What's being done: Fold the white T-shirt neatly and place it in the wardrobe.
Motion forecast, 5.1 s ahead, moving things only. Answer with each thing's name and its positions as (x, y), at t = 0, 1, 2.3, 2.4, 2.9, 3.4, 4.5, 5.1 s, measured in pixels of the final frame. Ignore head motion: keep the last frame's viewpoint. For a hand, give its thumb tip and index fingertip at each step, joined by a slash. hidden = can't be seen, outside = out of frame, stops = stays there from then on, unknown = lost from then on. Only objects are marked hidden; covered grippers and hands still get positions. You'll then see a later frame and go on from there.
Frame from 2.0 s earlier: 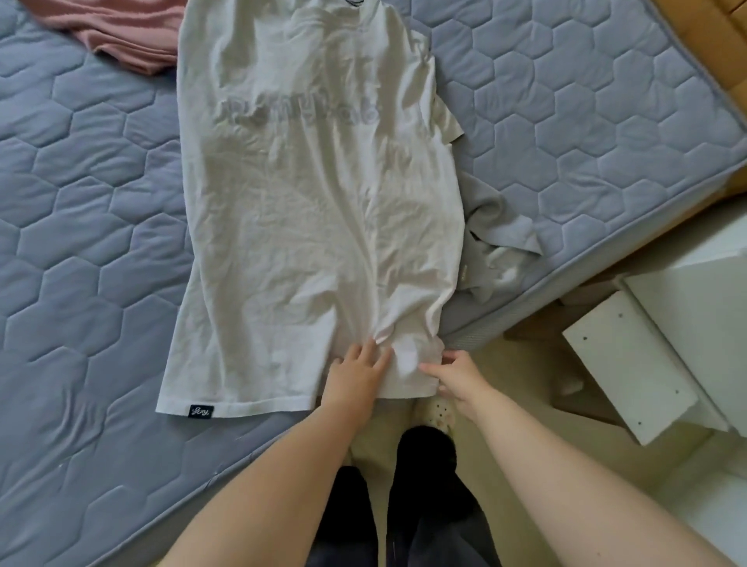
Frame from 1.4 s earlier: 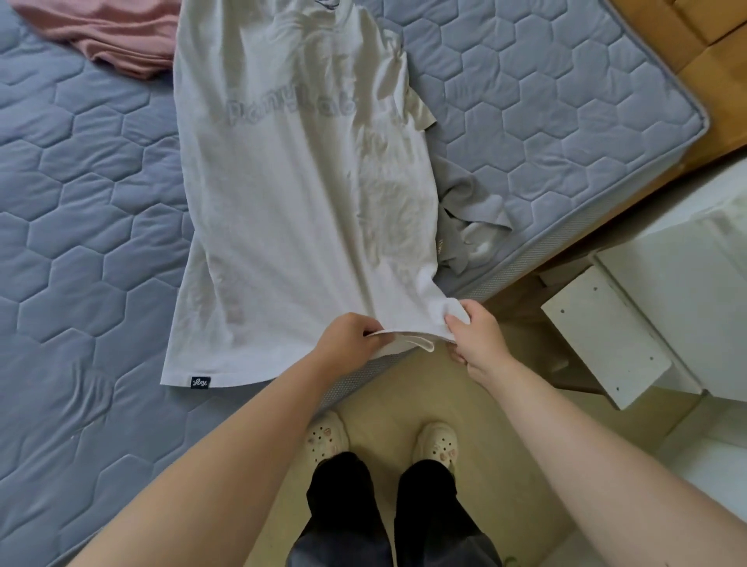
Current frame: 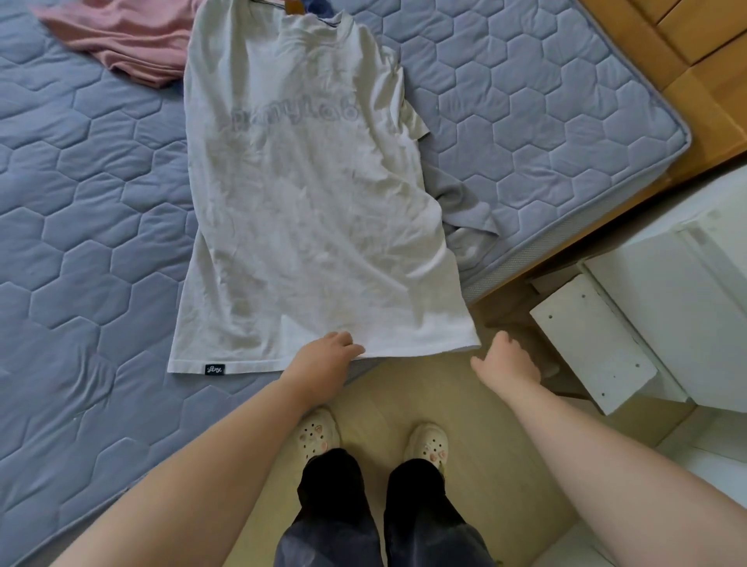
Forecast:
white T-shirt: (313, 193) (289, 190) (245, 215) (249, 214) (271, 211) (276, 208) (279, 205) (289, 193)
left hand: (340, 360)/(363, 344) (204, 340)/(199, 349) (188, 361)/(203, 327) (225, 350)/(241, 319) (336, 349)/(343, 317) (385, 286)/(383, 252) (393, 184)/(390, 165) (426, 158)/(423, 152)
right hand: (478, 358)/(497, 343) (271, 346)/(265, 345) (252, 339)/(256, 319) (299, 313)/(308, 291) (410, 354)/(407, 358) (448, 265)/(440, 275) (412, 119)/(410, 124) (482, 74)/(486, 102)

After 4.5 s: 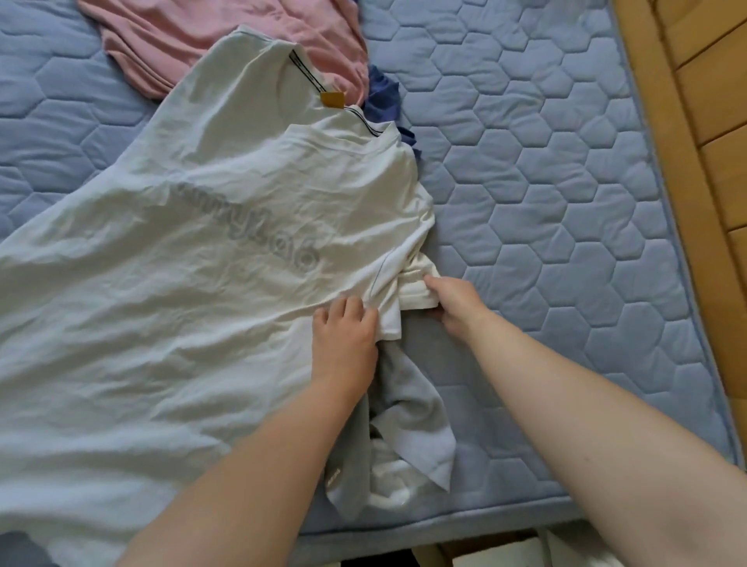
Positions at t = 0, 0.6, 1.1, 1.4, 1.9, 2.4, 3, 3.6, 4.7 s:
white T-shirt: (193, 321) (208, 318) (227, 316) (236, 312) (230, 325) (196, 330) (195, 311) (209, 301) (208, 300)
left hand: (355, 357)/(363, 333) (409, 348)/(413, 331) (468, 380)/(455, 343) (496, 345)/(481, 336) (474, 376)/(470, 380) (341, 285)/(350, 287) (297, 293)/(290, 281) (358, 283)/(349, 246) (213, 219)/(180, 187)
right hand: (423, 281)/(417, 287) (529, 275)/(520, 300) (518, 285)/(516, 291) (535, 280)/(535, 290) (534, 300)/(543, 316) (432, 153)/(426, 168) (427, 259)/(426, 264) (390, 205)/(394, 211) (284, 151)/(300, 157)

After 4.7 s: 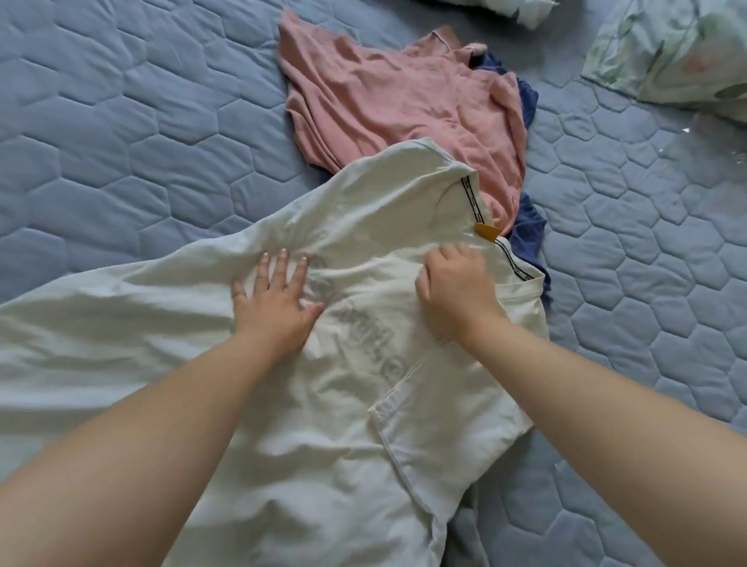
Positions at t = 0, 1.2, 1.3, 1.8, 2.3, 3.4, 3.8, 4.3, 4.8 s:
white T-shirt: (286, 386) (267, 392) (270, 394) (248, 384) (262, 390) (234, 407) (242, 411) (253, 409) (254, 419)
left hand: (319, 296)/(301, 252) (304, 240)/(274, 227) (295, 244)/(269, 240) (272, 194)/(277, 186) (291, 245)/(278, 265) (243, 226)/(242, 242) (258, 301)/(259, 316) (267, 308)/(271, 323) (308, 348)/(317, 336)
right hand: (426, 267)/(433, 271) (393, 239)/(409, 232) (391, 228)/(408, 235) (411, 177)/(405, 174) (362, 231)/(383, 229) (434, 219)/(426, 200) (441, 242)/(433, 220) (440, 267)/(444, 256) (453, 187)/(458, 168)

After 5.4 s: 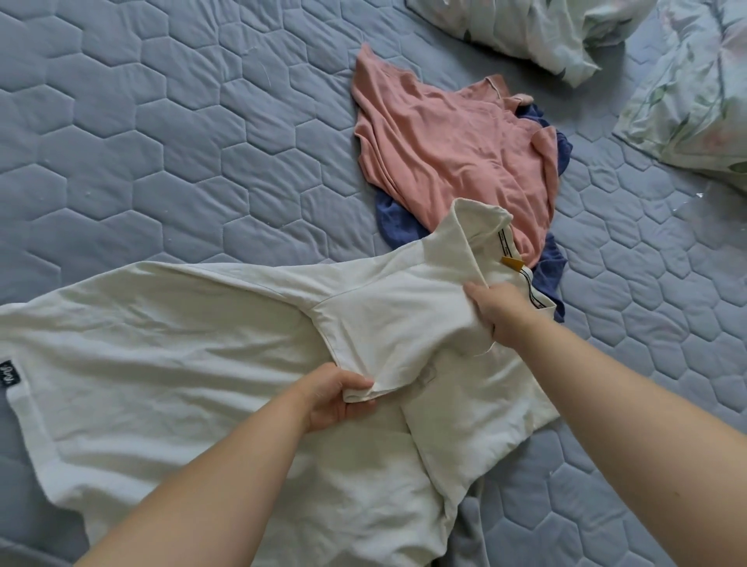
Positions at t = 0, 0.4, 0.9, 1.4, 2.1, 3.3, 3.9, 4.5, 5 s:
white T-shirt: (298, 397) (297, 402) (298, 394) (299, 389) (303, 381) (314, 379) (321, 387) (332, 375) (388, 392)
left hand: (372, 388)/(383, 377) (324, 301)/(322, 319) (321, 278)/(311, 297) (355, 310)/(352, 310) (420, 379)/(418, 348) (465, 365)/(473, 319) (444, 374)/(458, 350) (452, 333)/(475, 319) (506, 296)/(511, 299)
right hand: (465, 283)/(463, 294) (452, 267)/(475, 265) (465, 200)/(456, 206) (435, 267)/(439, 272) (488, 298)/(482, 313) (534, 329)/(540, 331) (578, 336)/(578, 346) (572, 352)/(563, 339) (589, 378)/(584, 374)

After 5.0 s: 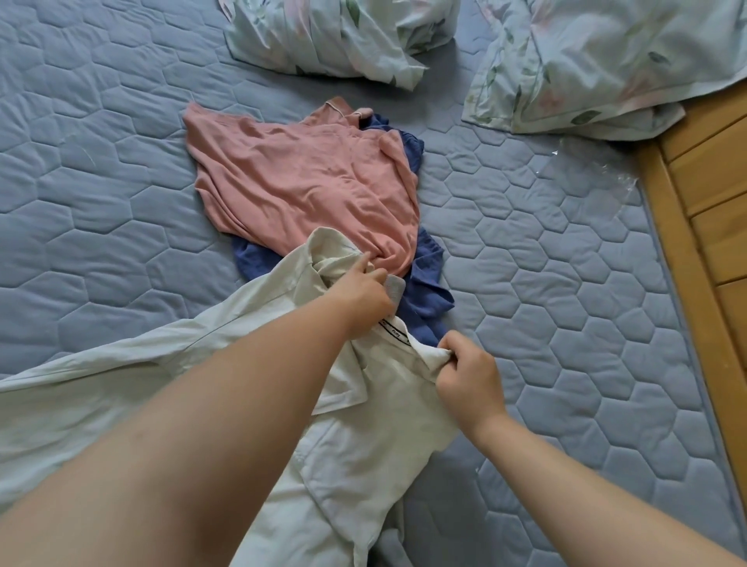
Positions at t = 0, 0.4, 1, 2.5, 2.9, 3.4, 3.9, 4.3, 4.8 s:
white T-shirt: (251, 450) (239, 471) (118, 550) (121, 537) (140, 502) (162, 500) (164, 497) (135, 492) (147, 495)
left hand: (369, 306)/(382, 306) (308, 259)/(314, 256) (161, 375)/(183, 357) (158, 387)/(154, 364) (135, 358)/(120, 390) (159, 376)/(160, 381) (218, 383)/(209, 347) (242, 380)/(247, 336) (288, 370)/(318, 358)
right hand: (453, 366)/(447, 364) (468, 364)/(463, 357) (272, 566)/(268, 548) (215, 358)/(215, 321) (197, 305)/(211, 312) (239, 304)/(238, 312) (257, 332)/(240, 305) (295, 343)/(306, 355) (339, 450)/(352, 445)

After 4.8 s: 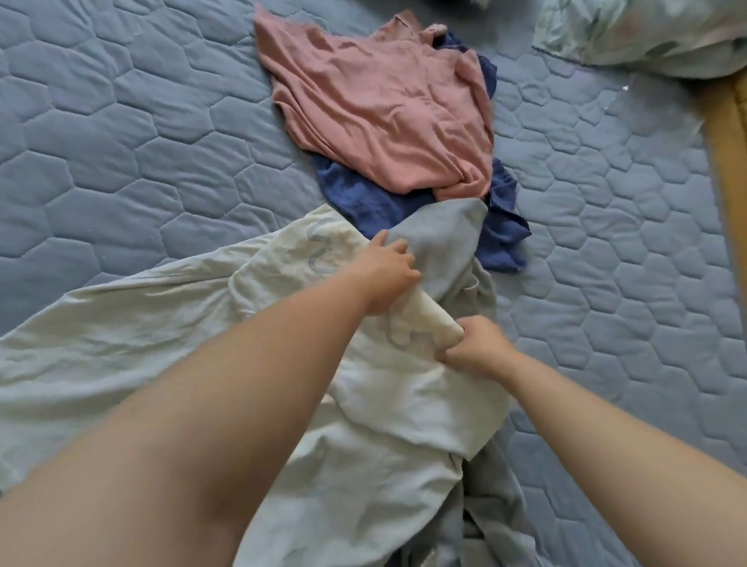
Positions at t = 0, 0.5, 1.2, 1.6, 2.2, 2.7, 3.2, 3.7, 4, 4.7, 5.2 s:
white T-shirt: (268, 386) (249, 458) (145, 492) (158, 462) (141, 463) (109, 478) (145, 469) (167, 470) (132, 477) (140, 503) (157, 495)
left hand: (392, 282)/(415, 274) (278, 298)/(283, 290) (18, 495)/(74, 423) (53, 423)/(27, 404) outside/(8, 405) (24, 408)/(6, 394) (21, 388)/(8, 394) (76, 489)/(44, 484) (101, 554)/(42, 510) outside outside
right hand: (437, 355)/(446, 352) (445, 408)/(448, 405) outside outside outside (114, 399)/(120, 355) (121, 274)/(128, 282) (216, 391)/(205, 358) (230, 549)/(231, 491) outside outside

